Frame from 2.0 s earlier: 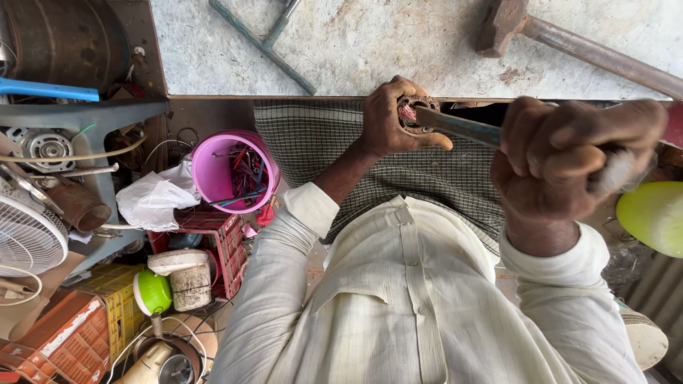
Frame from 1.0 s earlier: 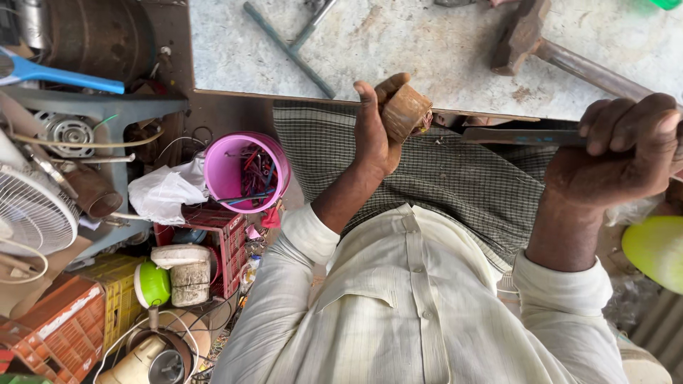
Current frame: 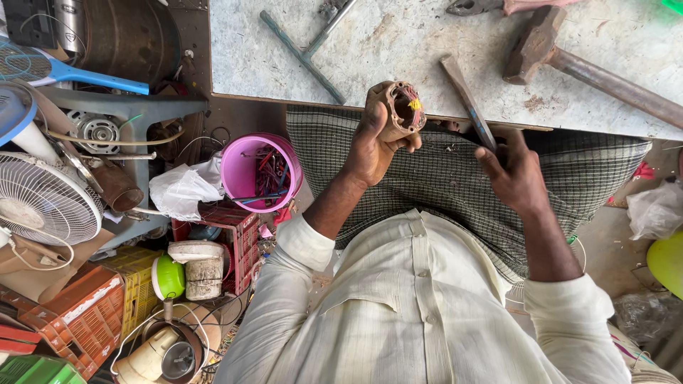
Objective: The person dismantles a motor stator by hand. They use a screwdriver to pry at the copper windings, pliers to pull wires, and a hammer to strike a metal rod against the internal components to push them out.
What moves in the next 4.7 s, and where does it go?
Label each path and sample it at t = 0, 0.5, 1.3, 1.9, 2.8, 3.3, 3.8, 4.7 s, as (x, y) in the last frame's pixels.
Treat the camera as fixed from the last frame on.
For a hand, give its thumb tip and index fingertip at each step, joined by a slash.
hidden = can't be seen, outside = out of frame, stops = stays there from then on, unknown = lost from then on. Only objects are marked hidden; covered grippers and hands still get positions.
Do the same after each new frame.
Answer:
rusty motor stator with copper windings: (396, 110) (386, 112) (378, 115) (387, 115) (359, 117) (347, 114) (393, 87) (414, 65)
steel chisel with blue paint: (475, 115) (462, 161) (445, 174) (447, 169) (414, 169) (399, 169) (445, 149) (477, 120)
left hand: (372, 111)/(399, 88) (358, 107)/(405, 103) (364, 121)/(396, 100) (360, 129)/(402, 81) (316, 119)/(372, 88) (300, 97)/(356, 79) (372, 59)/(403, 61) (416, 53)/(420, 40)
right hand: (479, 151)/(493, 136) (486, 193)/(481, 170) (461, 206)/(466, 181) (467, 204)/(451, 193) (439, 207)/(418, 198) (422, 204)/(403, 197) (454, 190)/(445, 170) (477, 169)/(481, 137)

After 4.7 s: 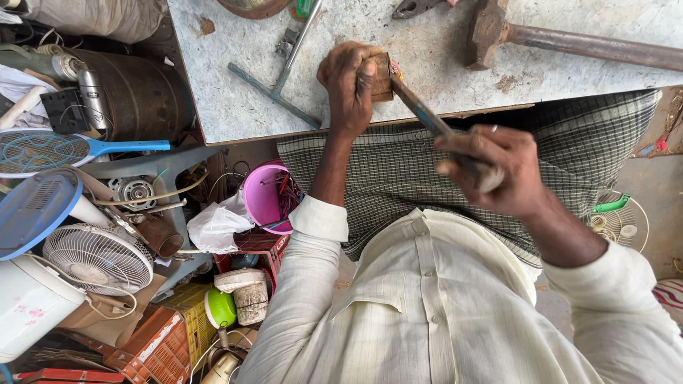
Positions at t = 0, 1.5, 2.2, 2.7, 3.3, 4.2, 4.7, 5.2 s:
rusty motor stator with copper windings: (377, 77) (382, 71) (382, 71) (381, 69) (385, 52) (379, 42) (368, 57) (369, 55)
steel chisel with blue paint: (432, 122) (447, 85) (456, 113) (466, 117) (506, 75) (503, 72) (557, 78) (455, 76)
left hand: (372, 67)/(379, 51) (379, 49)/(386, 48) (381, 48)/(391, 52) (379, 55)/(384, 48) (369, 14)/(379, 27) (358, 16)/(367, 29) (352, 22)/(357, 31) (351, 25)/(361, 35)
right hand: (444, 169)/(440, 138) (435, 107)/(458, 79) (478, 138)/(482, 109) (449, 136)/(472, 124) (497, 83)/(536, 65) (487, 83)/(520, 70) (530, 94)/(566, 80) (461, 89)/(491, 70)

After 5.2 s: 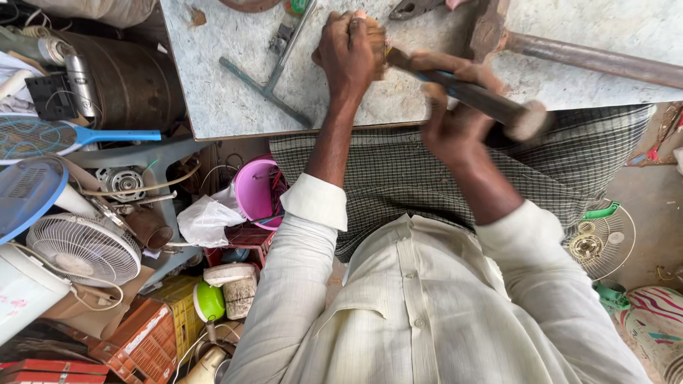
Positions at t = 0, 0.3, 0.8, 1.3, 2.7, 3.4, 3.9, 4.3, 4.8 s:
rusty motor stator with copper windings: (372, 51) (366, 60) (367, 77) (374, 95) (401, 128) (410, 131) (406, 138) (403, 143) (412, 143)
steel chisel with blue paint: (459, 87) (556, 119) (528, 181) (533, 189) (527, 193) (565, 199) (630, 175) (614, 186) (583, 214)
left hand: (354, 20)/(365, 30) (346, 32)/(361, 40) (381, 114)/(376, 50) (385, 109)/(379, 72) (416, 148)/(389, 125) (425, 156)/(399, 132) (428, 164)/(394, 117) (429, 167)/(390, 119) (434, 165)/(402, 128)
right hand: (464, 102)/(498, 83) (518, 110)/(549, 108) (482, 175)/(508, 164) (485, 182)/(506, 168) (489, 185)/(512, 174) (563, 201)/(611, 186) (608, 184)/(651, 166) (591, 186)/(640, 169) (580, 213)/(627, 197)

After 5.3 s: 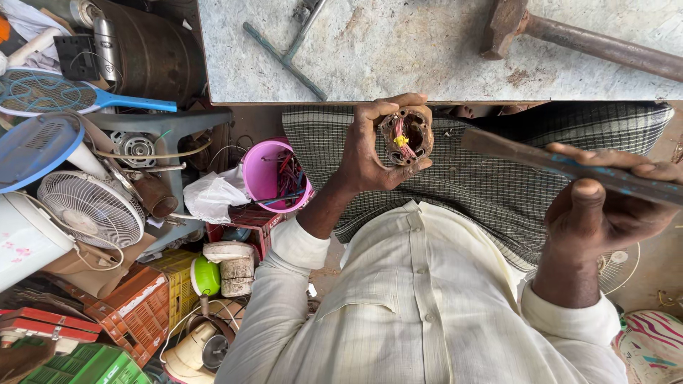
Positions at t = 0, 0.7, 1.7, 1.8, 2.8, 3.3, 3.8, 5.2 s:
rusty motor stator with copper windings: (404, 137) (391, 134) (388, 147) (386, 147) (380, 144) (373, 134) (370, 139) (368, 146)
steel chisel with blue paint: (576, 169) (486, 90) (432, 60) (435, 66) stops
long yellow screwdriver with green handle: hidden hidden outside outside outside (612, 117) (626, 151) (601, 187)
left hand: (429, 166)/(398, 109) (406, 175)/(389, 104) (408, 188)/(385, 117) (407, 187)/(384, 117) (405, 174)/(385, 120) (394, 156)/(376, 106) (388, 161)/(373, 120) (395, 166)/(375, 110)
right hand: (586, 180)/(640, 167) (481, 88)/(503, 88) (456, 80)/(444, 74) (461, 72)/(445, 71) outside outside outside (677, 225)/(677, 233)

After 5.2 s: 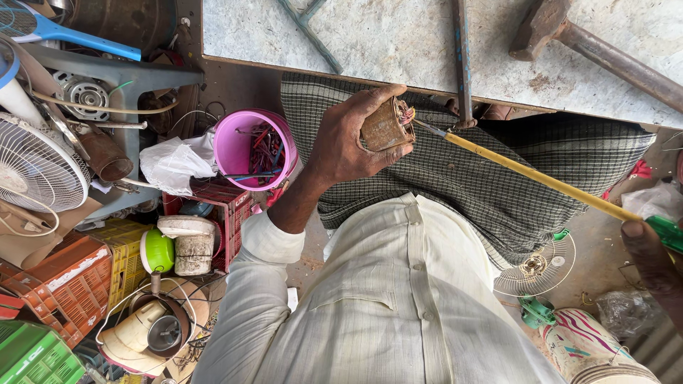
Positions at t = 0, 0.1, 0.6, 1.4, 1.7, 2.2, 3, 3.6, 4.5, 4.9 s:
rusty motor stator with copper windings: (386, 125) (385, 124) (394, 125) (407, 108) (423, 84) (415, 37) (389, 23) (401, 27) (405, 29) (400, 23)
long yellow screwdriver with green handle: (571, 191) (569, 181) (572, 183) (556, 182) (537, 181) (492, 164) (520, 173) (514, 166) (514, 167) (485, 153)
left hand: (411, 149)/(401, 86) (412, 149)/(402, 85) (415, 165)/(401, 97) (421, 142)/(414, 86) (409, 108)/(430, 49) outside outside (343, 12)/outside outside (345, 4)/outside
right hand: (628, 229)/(623, 236) (633, 220)/(628, 225) (622, 204)/(620, 210) (601, 218)/(597, 193) (579, 210)/(583, 191) (532, 211)/(523, 187) (578, 238)/(562, 204) (578, 230)/(556, 192) (562, 239)/(549, 198) (522, 235)/(508, 185)

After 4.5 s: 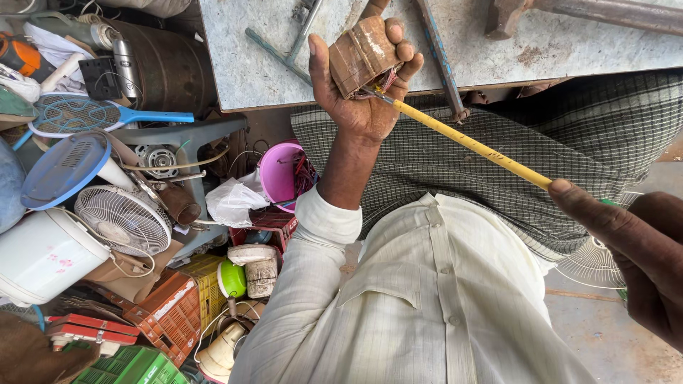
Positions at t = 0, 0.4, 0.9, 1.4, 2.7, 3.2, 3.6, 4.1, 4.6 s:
rusty motor stator with copper windings: (364, 59) (364, 52) (357, 71) (359, 73) (363, 67) (369, 81) (371, 55) (364, 49) (382, 49)
long yellow screwdriver with green handle: (502, 161) (468, 154) (526, 184) (512, 171) (572, 130) (565, 127) (564, 125) (576, 116) outside
left hand: (307, 47)/outside (311, 52)/(365, 9) (303, 58)/(378, 19) (307, 59)/(374, 40) (319, 60)/(393, 49) (326, 67)/(392, 55) (372, 63)/(364, 35) (378, 50)/(358, 28) (402, 73)/(365, 20)
right hand: (584, 228)/(556, 185) (537, 228)/(508, 178) (596, 244)/(578, 215) (583, 221)/(559, 190) (599, 197)/(604, 166) (592, 190)/(595, 160) (586, 183)/(594, 154) (597, 171)/(611, 145) (659, 73)/outside

